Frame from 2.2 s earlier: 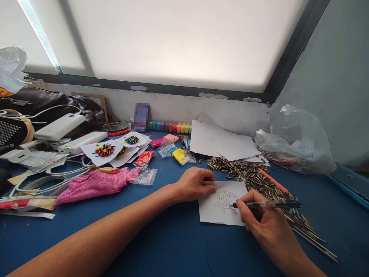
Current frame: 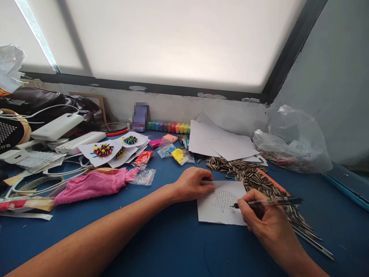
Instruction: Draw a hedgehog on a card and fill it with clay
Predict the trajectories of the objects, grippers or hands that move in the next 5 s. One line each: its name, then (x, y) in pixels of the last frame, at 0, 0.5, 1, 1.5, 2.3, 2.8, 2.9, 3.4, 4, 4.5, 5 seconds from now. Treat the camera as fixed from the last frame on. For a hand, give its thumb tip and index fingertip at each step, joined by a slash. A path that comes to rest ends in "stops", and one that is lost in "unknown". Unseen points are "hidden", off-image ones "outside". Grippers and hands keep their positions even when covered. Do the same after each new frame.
black pen: (268, 202) (270, 202) (269, 202) (270, 201) (270, 200) (270, 201) (270, 201) (277, 197) (272, 198) (272, 198) (276, 196)
right hand: (238, 198)/(243, 211) (241, 199)/(246, 211) (239, 199)/(245, 211) (241, 198)/(247, 211) (243, 198)/(247, 211) (244, 199)/(248, 210) (243, 199)/(248, 210) (251, 196)/(256, 210) (246, 196)/(250, 208) (246, 197)/(252, 209) (249, 194)/(257, 208)

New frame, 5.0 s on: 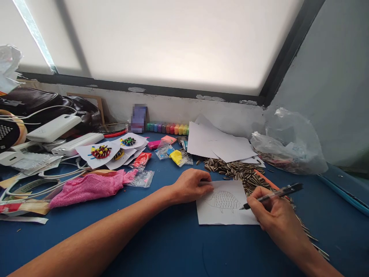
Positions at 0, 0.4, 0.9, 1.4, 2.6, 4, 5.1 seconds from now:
white card with hedgehog drawing: (224, 202) (228, 189) (230, 188) (227, 193) (226, 208) (226, 208) (210, 214)
black pen: (272, 197) (289, 190) (286, 189) (280, 191) (272, 193) (253, 189) (254, 169)
left hand: (210, 189)/(209, 190) (214, 175)/(211, 181) (213, 169)/(205, 178) (212, 173)/(207, 181) (213, 187)/(208, 190) (203, 175)/(204, 180) (199, 187)/(204, 187)
right hand: (246, 196)/(254, 210) (264, 183)/(267, 203) (263, 186)/(270, 208) (259, 191)/(267, 210) (255, 192)/(264, 212) (250, 196)/(245, 204) (245, 176)/(236, 177)

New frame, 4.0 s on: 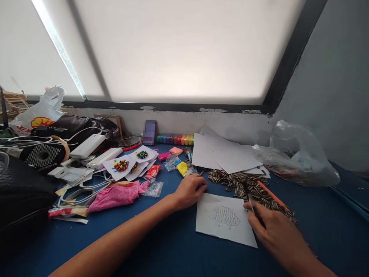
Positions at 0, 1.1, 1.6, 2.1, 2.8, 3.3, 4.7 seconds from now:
white card with hedgehog drawing: (225, 219) (208, 223) (215, 219) (212, 218) stops
black pen: (251, 202) (252, 183) (254, 203) (252, 222) (242, 230) (242, 230) hidden
left hand: (205, 186)/(207, 190) (201, 198)/(206, 197) stops
right hand: (247, 209)/(244, 216) (243, 189)/(235, 190) (256, 210)/(259, 220) (264, 238)/(267, 247) (261, 207)/(235, 194) (257, 206)/(234, 195) (229, 217)/(223, 205)

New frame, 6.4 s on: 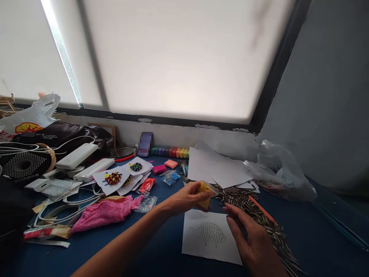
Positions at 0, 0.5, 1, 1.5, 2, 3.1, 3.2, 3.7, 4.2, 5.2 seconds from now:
bag of yellow clay: (205, 195) (214, 200) (215, 205) (216, 202) (197, 182) (196, 186) stops
bag of blue clay: (171, 178) (171, 178) (171, 178) (171, 178) (171, 178) (207, 191) (214, 201) (218, 206) (206, 196) (175, 191)
bag of red clay: (146, 185) (146, 185) (146, 185) (146, 185) (146, 185) (146, 185) (146, 185) (146, 185) (146, 185) (167, 179)
left hand: (214, 193)/(215, 195) (220, 210)/(215, 204) (217, 199)/(219, 206) (221, 211)/(222, 198) (194, 188)/(192, 174) (206, 187)/(201, 192) (214, 197)/(208, 203) (222, 211)/(214, 212) (203, 191)/(204, 195) (157, 184)/(166, 179)
right hand: (229, 216)/(223, 204) (223, 201)/(224, 217) (227, 203)/(224, 215) (225, 206)/(226, 218) (224, 209)/(222, 215) (222, 210)/(218, 216) (225, 206)/(219, 211) (221, 211)/(221, 221) (219, 212)/(218, 217) (219, 216)/(216, 225)

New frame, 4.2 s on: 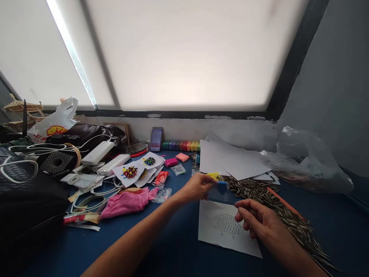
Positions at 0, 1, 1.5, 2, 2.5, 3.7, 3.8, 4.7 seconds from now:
bag of blue clay: (221, 188) (189, 183) stops
bag of red clay: (161, 178) (180, 172) (192, 169) (231, 198) (232, 205) (230, 205) stops
left hand: (217, 183)/(219, 188) (171, 177)/(179, 172) (195, 167)/(197, 161) (237, 198)/(236, 186) (238, 201)/(233, 200) (241, 201)/(237, 199) (243, 202)/(238, 202) (234, 192)/(237, 200)
right hand: (236, 204)/(234, 209) (235, 209)/(233, 217) (234, 208)/(233, 217) (235, 204)/(235, 216) (242, 199)/(243, 218) (235, 213)/(237, 222) (236, 211)/(239, 222) (237, 205)/(239, 213)

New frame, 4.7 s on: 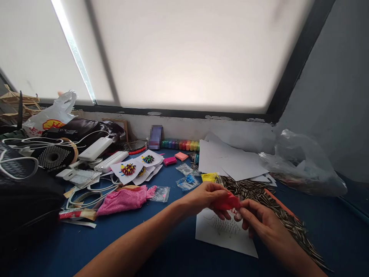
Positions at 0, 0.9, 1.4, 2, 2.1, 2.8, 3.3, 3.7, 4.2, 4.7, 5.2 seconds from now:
bag of yellow clay: (209, 178) (209, 178) (210, 179) (204, 162) (204, 159) (222, 183) (229, 194) (226, 193) (225, 194) (229, 198) (227, 206)
bag of red clay: (228, 204) (231, 203) (236, 196) (229, 190) (225, 187) (209, 183) (197, 179) stops
left hand: (233, 192)/(235, 200) (237, 202)/(236, 203) (203, 181)/(208, 175) (204, 170)/(203, 164) (204, 167)/(202, 161) (213, 190)/(220, 176) (230, 199)/(230, 187) (229, 191)/(227, 189) (230, 193)/(224, 191) (233, 197)/(233, 194) (236, 201)/(235, 202)
right hand: (236, 205)/(237, 213) (236, 205)/(239, 217) (240, 199)/(240, 204) (234, 192)/(232, 196) (230, 190)/(227, 193) (242, 188)/(235, 193) (241, 192)/(241, 204) (238, 196)/(233, 200) (233, 201)/(231, 204) (235, 199)/(239, 210) (237, 205)/(231, 202)

